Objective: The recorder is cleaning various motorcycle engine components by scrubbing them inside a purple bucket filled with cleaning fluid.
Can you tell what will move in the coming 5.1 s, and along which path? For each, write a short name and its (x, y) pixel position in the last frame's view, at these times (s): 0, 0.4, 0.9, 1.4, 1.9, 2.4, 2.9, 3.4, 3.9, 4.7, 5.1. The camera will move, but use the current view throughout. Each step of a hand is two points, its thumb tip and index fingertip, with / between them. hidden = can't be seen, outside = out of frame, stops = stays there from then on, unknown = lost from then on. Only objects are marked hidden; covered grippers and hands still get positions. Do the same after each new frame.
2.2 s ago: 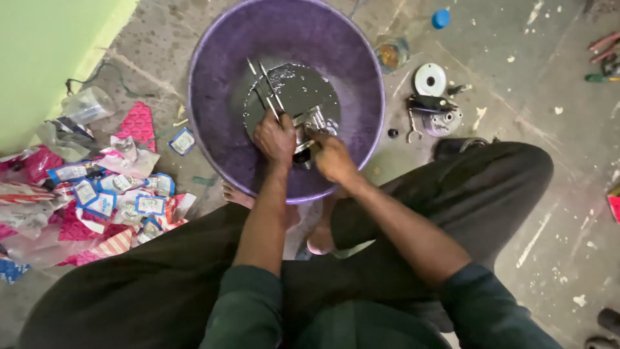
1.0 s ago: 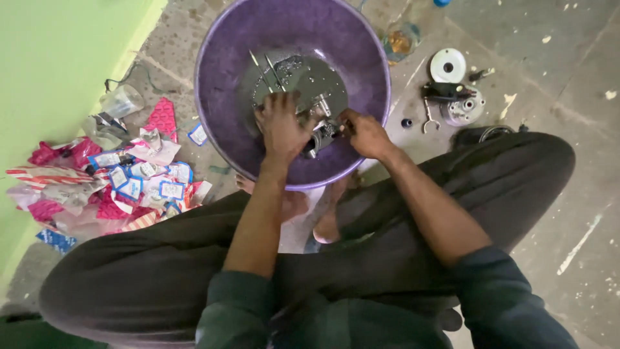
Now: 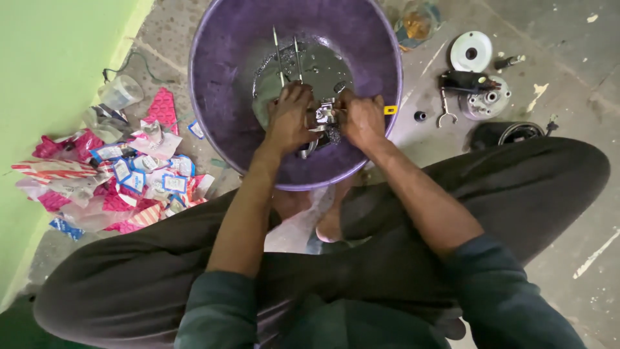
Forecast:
right hand: (337, 111)/(340, 105) (333, 114)/(336, 110) (335, 113)/(338, 107) (338, 109)/(342, 105) (335, 109)/(339, 106) (351, 118)/(344, 105) (344, 146)/(333, 126) (344, 142)/(331, 120) (340, 139)/(328, 116) (338, 140)/(329, 115) (339, 137)/(327, 111)

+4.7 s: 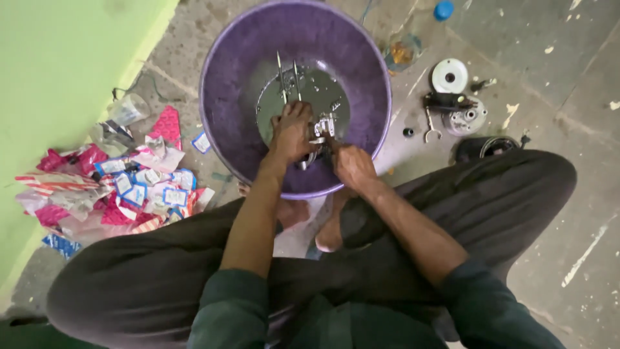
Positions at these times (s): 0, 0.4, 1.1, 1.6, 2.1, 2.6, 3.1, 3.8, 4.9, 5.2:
right hand: (334, 153)/(325, 130) (336, 151)/(324, 126) (335, 149)/(322, 128) (336, 151)/(318, 130) (342, 152)/(321, 136) (341, 151)/(320, 133) (347, 152)/(320, 135) (347, 146)/(321, 140) (343, 156)/(320, 137) (343, 148)/(325, 131)

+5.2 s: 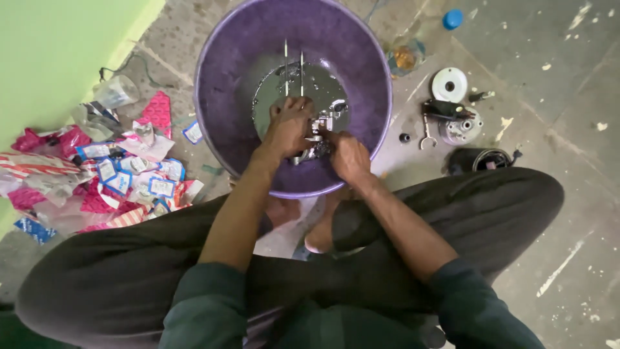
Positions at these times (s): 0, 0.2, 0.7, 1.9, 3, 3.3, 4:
metal engine casing with long studs: (312, 130) (313, 128) (313, 126) (312, 128) (316, 119) (313, 122) (312, 117)
yellow-handled scraper tool: hidden (328, 138) (346, 151) (335, 155) hidden hidden hidden
left hand: (312, 145)/(314, 110) (312, 145)/(313, 110) (313, 144)/(313, 106) (313, 138)/(311, 105) (320, 143)/(307, 111) (313, 133)/(308, 124) (311, 133)/(305, 115)
right hand: (340, 147)/(323, 128) (332, 143)/(322, 135) (332, 142)/(319, 132) (316, 132)/(311, 137) (330, 146)/(327, 138) (327, 144)/(322, 133) (327, 148)/(317, 125)

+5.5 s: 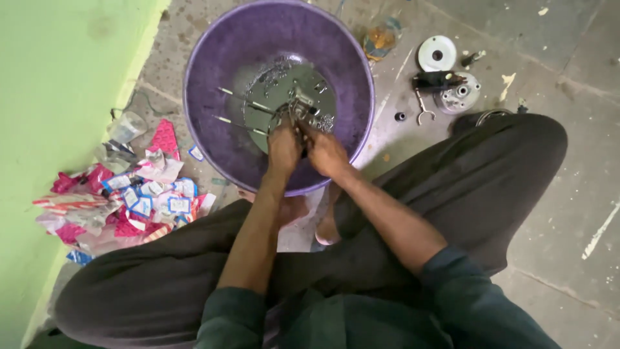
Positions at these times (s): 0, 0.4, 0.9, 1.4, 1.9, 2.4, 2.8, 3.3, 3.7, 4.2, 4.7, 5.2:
metal engine casing with long studs: (295, 115) (295, 115) (296, 116) (294, 117) (297, 114) (293, 115) (294, 114) (299, 113) (307, 124) (306, 130) stops
left hand: (299, 129)/(292, 120) (300, 131)/(290, 116) (297, 125)/(293, 106) (301, 127)/(289, 110) (299, 128)/(290, 115) (300, 125)/(291, 117) (296, 124)/(288, 117) (299, 127)/(293, 114) (300, 128)/(294, 107) (319, 149)/(305, 116) stops
right hand: (307, 137)/(296, 118) (314, 137)/(303, 116) (308, 135)/(297, 118) (308, 134)/(298, 118) (313, 138)/(306, 120) (312, 134)/(300, 121) (310, 132)/(302, 118) (315, 138)/(315, 135) (335, 114)/(332, 103) (331, 116)/(332, 112) (335, 121)/(336, 116) (338, 120)/(335, 115)

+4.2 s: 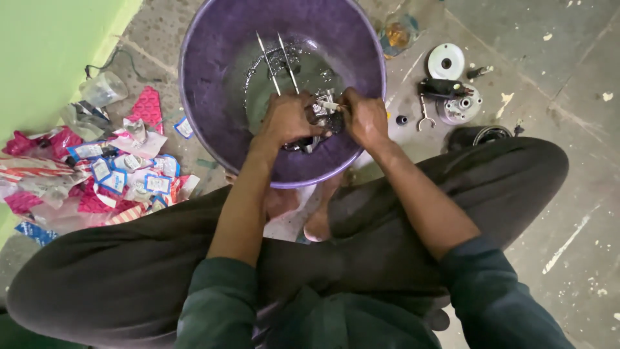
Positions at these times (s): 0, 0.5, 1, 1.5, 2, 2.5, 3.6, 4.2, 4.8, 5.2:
yellow-handled scraper tool: hidden (367, 115) (365, 114) (338, 117) hidden hidden (334, 117) hidden hidden hidden
left hand: (325, 137)/(314, 101) (320, 136)/(314, 105) (322, 133)/(313, 103) (322, 133)/(316, 100) (320, 133)/(316, 100) (322, 133)/(317, 102) (324, 132)/(319, 101) (321, 131)/(317, 99) (322, 131)/(312, 121) (319, 135)/(315, 131)
right hand: (341, 105)/(343, 101) (343, 111)/(345, 106) (346, 111)/(344, 105) (344, 116)/(341, 108) (335, 113)/(337, 107) (334, 112)/(334, 106) (334, 117)/(334, 113) (341, 129)/(329, 109) (326, 137)/(323, 122) (328, 143)/(324, 132)

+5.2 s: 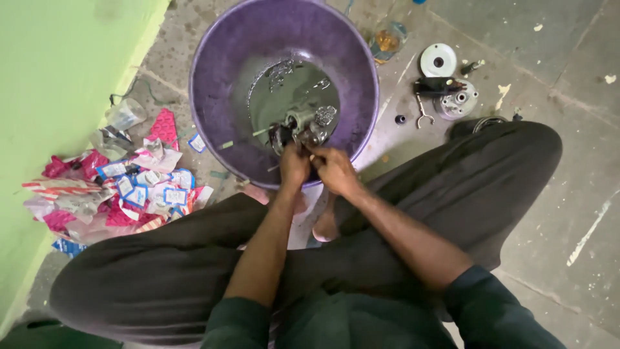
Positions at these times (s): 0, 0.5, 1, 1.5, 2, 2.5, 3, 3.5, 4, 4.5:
left hand: (308, 147)/(304, 143) (289, 129)/(304, 124) (266, 116)/(300, 116) (268, 120)/(296, 112) (270, 121)/(300, 113) (273, 122)/(298, 115) (276, 125)/(302, 116) (283, 127)/(309, 120) (278, 123)/(305, 115) (278, 124)/(298, 115)
right hand: (313, 156)/(309, 145) (313, 156)/(308, 143) (316, 154)/(307, 142) (315, 148)/(309, 134) (314, 153)/(311, 147) (317, 152)/(307, 141) (318, 149)/(310, 138) (320, 147)/(312, 129) (316, 150)/(304, 133) (315, 149)/(305, 135)

